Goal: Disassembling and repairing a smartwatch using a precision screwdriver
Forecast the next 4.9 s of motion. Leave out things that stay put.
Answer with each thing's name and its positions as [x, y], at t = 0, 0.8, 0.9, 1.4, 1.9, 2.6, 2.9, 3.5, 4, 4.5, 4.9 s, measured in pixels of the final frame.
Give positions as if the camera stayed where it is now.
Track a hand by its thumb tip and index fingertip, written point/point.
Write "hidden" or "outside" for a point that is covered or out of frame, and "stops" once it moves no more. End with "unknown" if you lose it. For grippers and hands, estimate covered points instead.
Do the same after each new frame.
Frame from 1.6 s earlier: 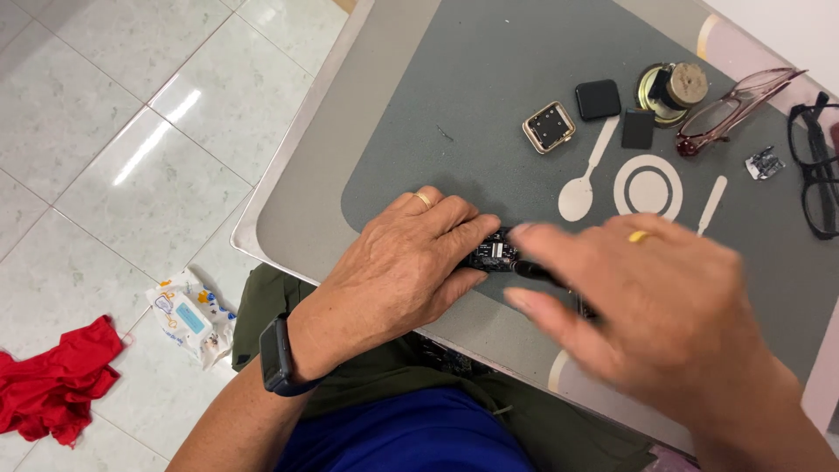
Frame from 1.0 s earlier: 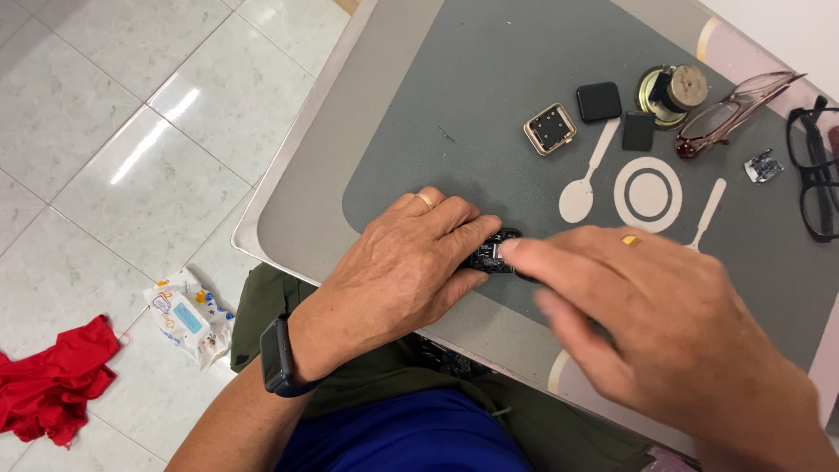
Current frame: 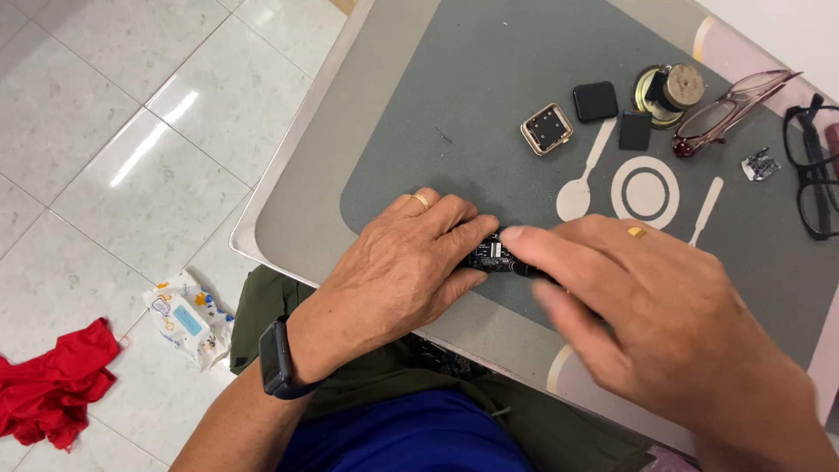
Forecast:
black precision screwdriver: [528, 270] [541, 267] [552, 272] [550, 273] [547, 274] [544, 273] [528, 265] [525, 273] stops
right hand: [547, 273]/[518, 243] [522, 264]/[530, 237] [523, 275]/[523, 219] [529, 265]/[523, 243] [532, 277]/[531, 224] [522, 275]/[536, 236] [521, 263]/[527, 245] [556, 273]/[522, 235] [530, 272]/[521, 242] [559, 290]/[505, 248] [512, 292]/[515, 242]

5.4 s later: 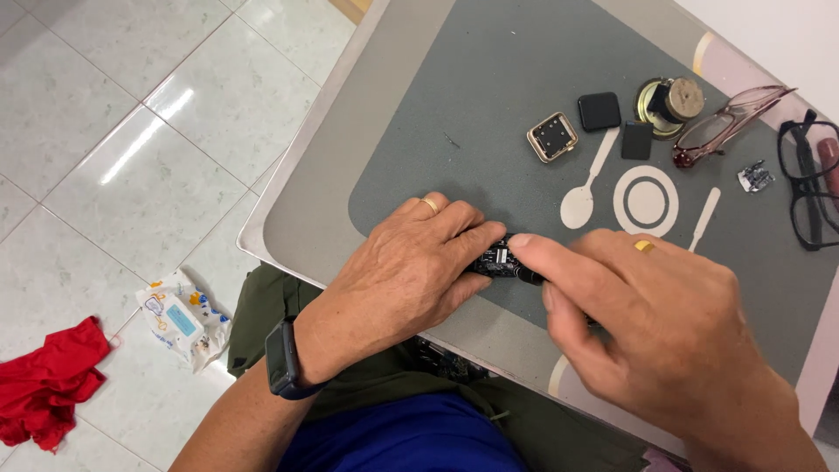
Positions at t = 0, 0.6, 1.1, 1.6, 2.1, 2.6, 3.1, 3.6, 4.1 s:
black precision screwdriver: [531, 275] [528, 276] [532, 273] [571, 280] [552, 278] [579, 279] [550, 279] stops
right hand: [567, 269]/[523, 249] [562, 274]/[522, 251] [555, 258]/[539, 234] [521, 279]/[541, 223] [543, 284]/[532, 243] [547, 259]/[540, 229] [533, 287]/[528, 231] [563, 279]/[517, 263] [547, 284]/[534, 227]

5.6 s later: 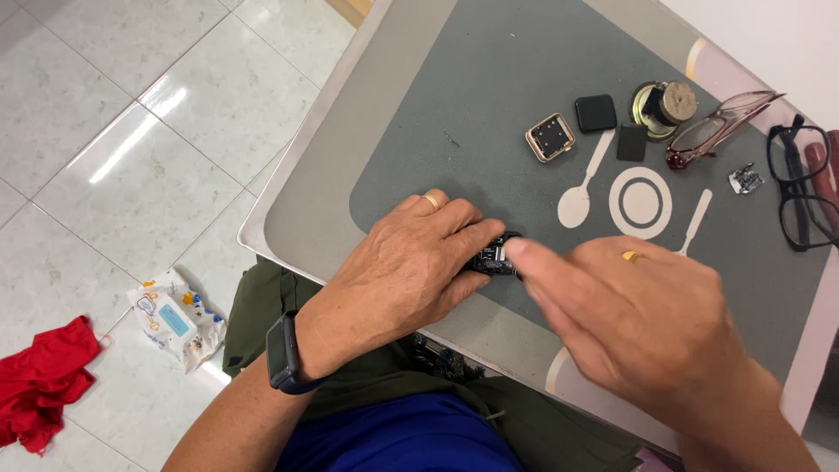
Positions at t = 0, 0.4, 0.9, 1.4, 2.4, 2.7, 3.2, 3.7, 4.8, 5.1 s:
right hand: [534, 271]/[519, 251] [531, 275]/[524, 242] [523, 275]/[545, 230] [568, 280]/[510, 257] [529, 287]/[529, 232] [530, 285]/[532, 227] [572, 259]/[544, 215] [543, 271]/[547, 233] [536, 290]/[540, 246] [535, 286]/[543, 235]

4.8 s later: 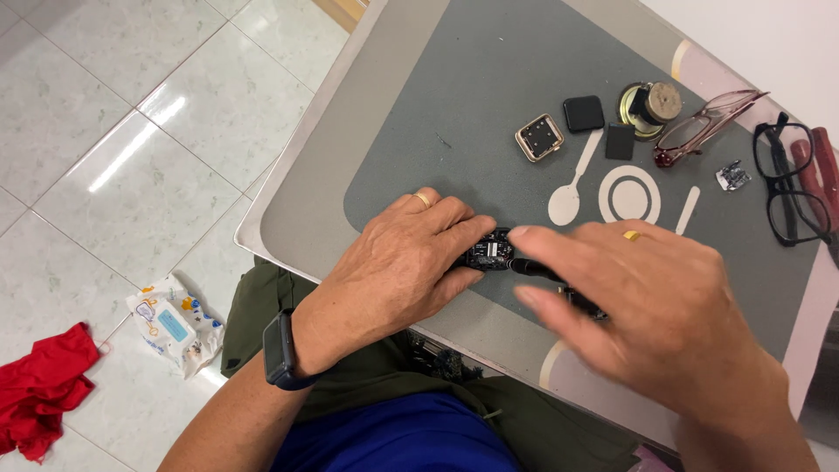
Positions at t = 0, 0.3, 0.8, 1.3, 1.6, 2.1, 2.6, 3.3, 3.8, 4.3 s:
black precision screwdriver: [541, 270] [547, 268] [538, 268] [570, 269] [706, 266] [759, 247] [751, 253] [713, 266] [595, 293] [630, 294]
right hand: [524, 284]/[527, 240] [524, 280]/[529, 230] [530, 286]/[521, 236] [561, 263]/[547, 229] [711, 263]/[790, 205] [790, 243]/[814, 198] [782, 248]/[802, 205] [740, 263]/[780, 216] [601, 276]/[615, 270] [653, 275]/[676, 265]

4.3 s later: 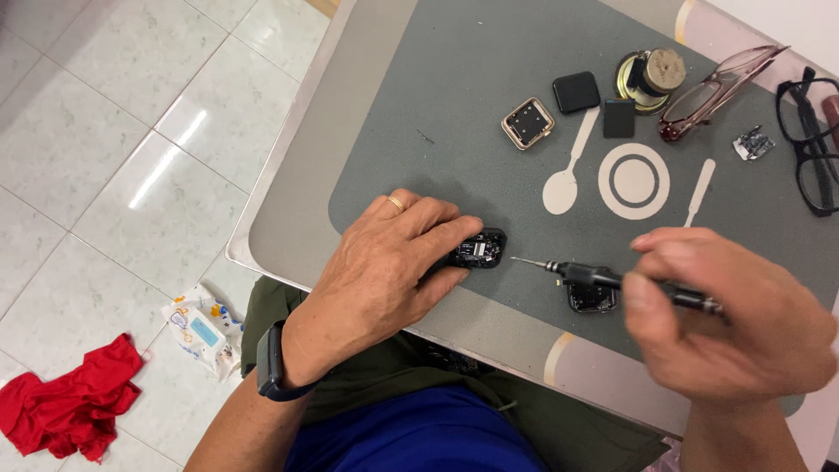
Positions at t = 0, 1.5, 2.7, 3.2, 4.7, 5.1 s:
black precision screwdriver: [621, 282] [524, 274] hidden [508, 257] hidden hidden
right hand: [647, 259]/[668, 248] [545, 266]/[541, 262] [516, 271]/[457, 247] [508, 261]/[478, 215] [483, 257]/[470, 213] [488, 255]/[473, 216]

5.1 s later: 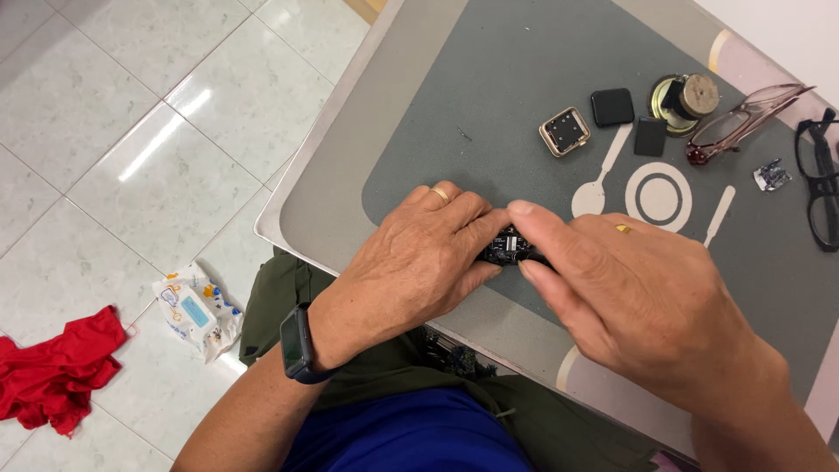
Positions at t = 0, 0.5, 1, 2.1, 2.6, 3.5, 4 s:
black precision screwdriver: hidden hidden hidden [822, 417] [834, 412] [770, 266] [698, 263]
black watch body with exposed circuitry: [507, 246] [499, 254] [511, 241] [517, 38] [540, 45] stops
dark gray open watch case: hidden hidden [617, 306] [617, 306] [617, 306] [614, 243] [571, 231]
left hand: [499, 268]/[509, 217] [497, 266]/[509, 220] [497, 264]/[514, 207] [527, 67]/[514, 26] [592, 372]/[612, 267] [605, 267]/[604, 222] [557, 278]/[561, 181]
right hand: [532, 255]/[525, 214] [524, 288]/[525, 233] [737, 424]/[712, 407] outside outside [788, 224]/[780, 187] [708, 240]/[693, 185]

